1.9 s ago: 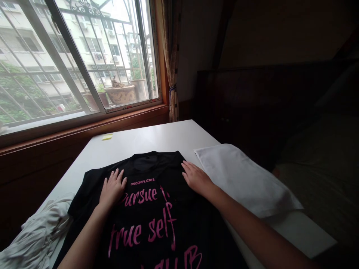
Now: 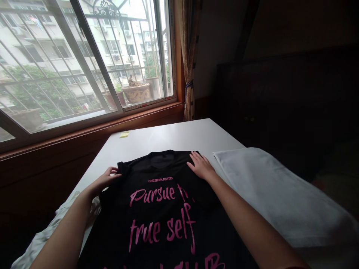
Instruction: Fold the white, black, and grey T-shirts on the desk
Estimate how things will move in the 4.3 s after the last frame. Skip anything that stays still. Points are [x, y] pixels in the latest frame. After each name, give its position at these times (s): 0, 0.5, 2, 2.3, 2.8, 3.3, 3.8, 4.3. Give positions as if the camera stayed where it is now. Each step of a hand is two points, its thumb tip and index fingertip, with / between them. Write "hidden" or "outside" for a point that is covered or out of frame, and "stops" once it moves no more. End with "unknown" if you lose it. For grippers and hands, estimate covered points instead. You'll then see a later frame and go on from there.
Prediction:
black T-shirt with pink lettering: [164, 223] [163, 222] [164, 223] [163, 222] [163, 221] [164, 219] [166, 214] [166, 218]
left hand: [123, 173]/[120, 171] [92, 169]/[86, 163] [123, 165]/[120, 163] [121, 164]/[120, 162] [141, 168]/[140, 161] [142, 165]/[140, 158] [141, 161]/[139, 155] [136, 177]/[136, 167]

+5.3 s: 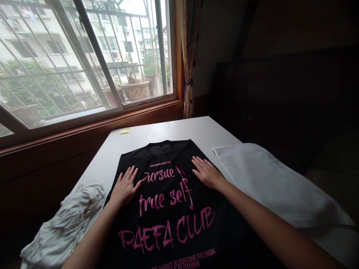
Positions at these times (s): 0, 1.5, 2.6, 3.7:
black T-shirt with pink lettering: [166, 208] [166, 192] [169, 199] [164, 184]
left hand: [141, 181]/[138, 169] [162, 178]/[161, 167] [133, 211]/[136, 195] [133, 165]/[130, 159]
right hand: [193, 171]/[191, 160] [186, 168]/[184, 159] [203, 189]/[200, 173] [188, 156]/[189, 149]

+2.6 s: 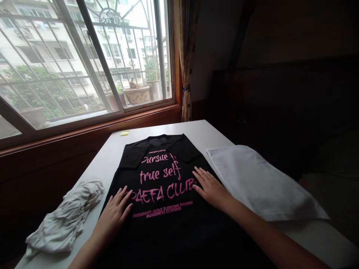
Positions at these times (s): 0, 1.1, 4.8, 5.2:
black T-shirt with pink lettering: [163, 194] [160, 183] [160, 187] [160, 186]
left hand: [130, 205]/[133, 190] [131, 164]/[128, 159] unknown
right hand: [194, 185]/[192, 171] [183, 156]/[184, 150] [262, 237]/[249, 235] [254, 235]/[252, 242]

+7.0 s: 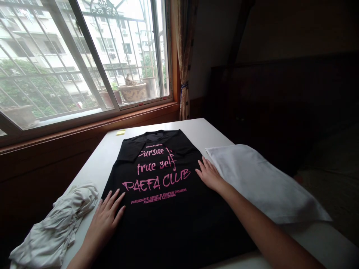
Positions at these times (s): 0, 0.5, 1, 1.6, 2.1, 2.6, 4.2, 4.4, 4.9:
black T-shirt with pink lettering: [158, 187] [158, 186] [157, 189] [163, 187] [165, 187] [166, 185] [178, 201] [171, 189] [174, 198]
left hand: [122, 208]/[125, 194] [90, 244]/[90, 227] [117, 245]/[118, 221] [166, 203]/[168, 188] [137, 185]/[146, 177] [141, 168]/[150, 158] [125, 188]/[125, 176] [122, 186]/[119, 175] [119, 183]/[119, 175]
right hand: [197, 170]/[200, 161] [229, 213]/[222, 196] [213, 209]/[206, 205] [167, 220]/[167, 210] [177, 218]/[177, 219] [186, 226]/[188, 226] [245, 157]/[248, 159] [227, 139]/[229, 140] [278, 165]/[271, 172]

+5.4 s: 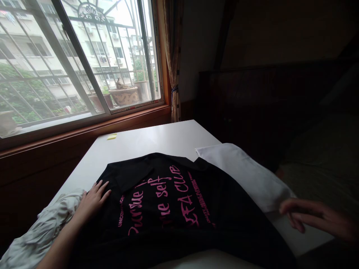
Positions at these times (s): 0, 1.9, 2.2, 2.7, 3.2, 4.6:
black T-shirt with pink lettering: [174, 209] [175, 204] [177, 201] [174, 196] [172, 189] [165, 193]
left hand: [107, 191]/[107, 183] [117, 174]/[118, 169] [114, 164]/[113, 162] [112, 160]/[112, 161] unknown

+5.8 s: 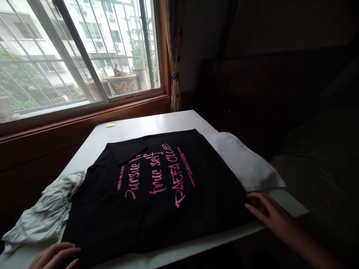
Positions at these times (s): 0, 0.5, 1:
right hand: [248, 206]/[248, 198] [253, 208]/[250, 196] [237, 194]/[232, 184]

